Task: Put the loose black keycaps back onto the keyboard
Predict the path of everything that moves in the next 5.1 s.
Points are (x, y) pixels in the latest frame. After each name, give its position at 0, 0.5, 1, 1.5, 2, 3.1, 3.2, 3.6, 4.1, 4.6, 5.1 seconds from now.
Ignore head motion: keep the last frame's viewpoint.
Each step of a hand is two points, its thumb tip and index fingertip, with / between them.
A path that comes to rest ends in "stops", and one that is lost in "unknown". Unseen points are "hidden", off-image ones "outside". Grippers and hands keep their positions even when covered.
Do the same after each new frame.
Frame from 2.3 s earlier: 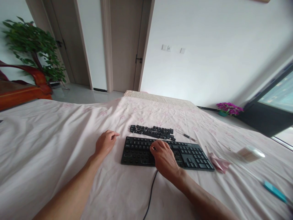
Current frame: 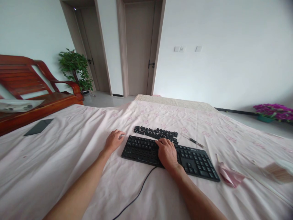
black keycap: (158, 130) (158, 130) (158, 130) (158, 130) (158, 129) (155, 141) (155, 146) (154, 148) (153, 148) hidden hidden
left hand: (122, 137)/(126, 135) (122, 136)/(125, 136) (125, 135)/(129, 135) (129, 138)/(132, 136) stops
right hand: (160, 146)/(155, 142) (160, 146)/(155, 142) (161, 146)/(155, 141) (161, 135)/(157, 133) (159, 127)/(158, 128) (154, 141)/(153, 140) (154, 145)/(153, 144) (153, 148)/(152, 146) (152, 149)/(152, 148) (153, 149)/(151, 151) (156, 153)/(149, 148)

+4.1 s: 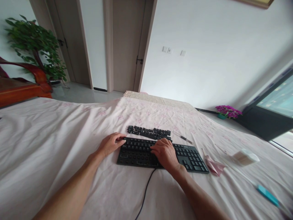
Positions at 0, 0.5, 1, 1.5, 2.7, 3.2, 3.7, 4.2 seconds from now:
right hand: (152, 150)/(150, 149) (153, 151)/(151, 152) (156, 155)/(149, 150) (153, 151)/(151, 149) (157, 154)/(150, 150) (159, 157)/(150, 149) (157, 153)/(151, 151) (155, 150)/(152, 149)

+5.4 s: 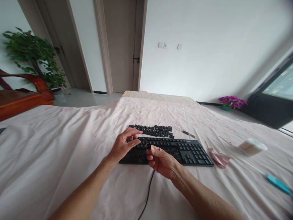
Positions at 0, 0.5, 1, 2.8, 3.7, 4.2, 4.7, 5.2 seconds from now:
black keycap: (149, 147) (149, 150) (150, 152) (150, 153) (152, 152) (156, 144) (155, 147) (153, 146)
left hand: (140, 140)/(142, 134) (151, 152)/(152, 148) (151, 154)/(152, 151) (153, 156)/(155, 152) (154, 154)/(154, 150) (134, 136)/(136, 132) (126, 136)/(129, 135) (126, 136)/(128, 136)
right hand: (150, 149)/(150, 148) (152, 153)/(150, 152) (153, 154)/(150, 156) (151, 155)/(149, 158) (155, 154)/(153, 153) (157, 145)/(156, 143) (157, 147)/(155, 145) (155, 146)/(152, 145)

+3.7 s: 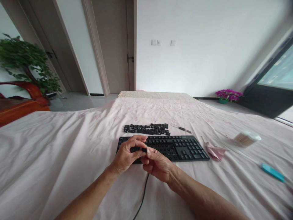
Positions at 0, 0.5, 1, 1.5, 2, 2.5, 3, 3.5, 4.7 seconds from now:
black keycap: (145, 150) (151, 142) (150, 145) (148, 145) (147, 145) (147, 145) (147, 146) hidden hidden
left hand: (146, 152)/(146, 149) (127, 135)/(129, 132) (121, 136)/(123, 135) stops
right hand: (147, 153)/(146, 151) (152, 143)/(151, 141) (152, 145)/(150, 144) (149, 145)/(147, 144) (149, 145)/(147, 147) (149, 145)/(147, 145) (149, 146)/(147, 147) (153, 151)/(148, 150) (151, 124)/(151, 123)

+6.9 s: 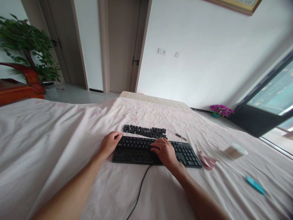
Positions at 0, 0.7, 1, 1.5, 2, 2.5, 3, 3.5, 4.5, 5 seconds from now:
black keycap: (156, 129) (156, 129) (156, 129) (156, 129) (154, 128) (153, 127) (153, 127) (156, 143) (154, 147) hidden
right hand: (152, 148)/(150, 146) (150, 148)/(149, 149) (152, 149)/(150, 150) (155, 152)/(149, 150) (159, 128)/(156, 127) (154, 127)/(153, 127) (154, 126)/(153, 127) (157, 144)/(155, 143) (156, 149)/(153, 149) (159, 154)/(153, 150)

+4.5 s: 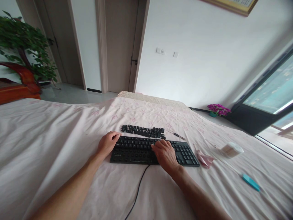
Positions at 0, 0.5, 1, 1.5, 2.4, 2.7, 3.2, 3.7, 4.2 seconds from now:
black keycap: (156, 129) (156, 129) (155, 128) (154, 128) (157, 141) (157, 146) (157, 146) (157, 147) hidden
right hand: (154, 149)/(151, 149) (157, 153)/(152, 150) (158, 127)/(157, 129) (155, 128)/(155, 128) (157, 141)/(156, 141) (158, 147)/(156, 146) (157, 148)/(155, 147) (160, 151)/(155, 148) (164, 144)/(156, 143)

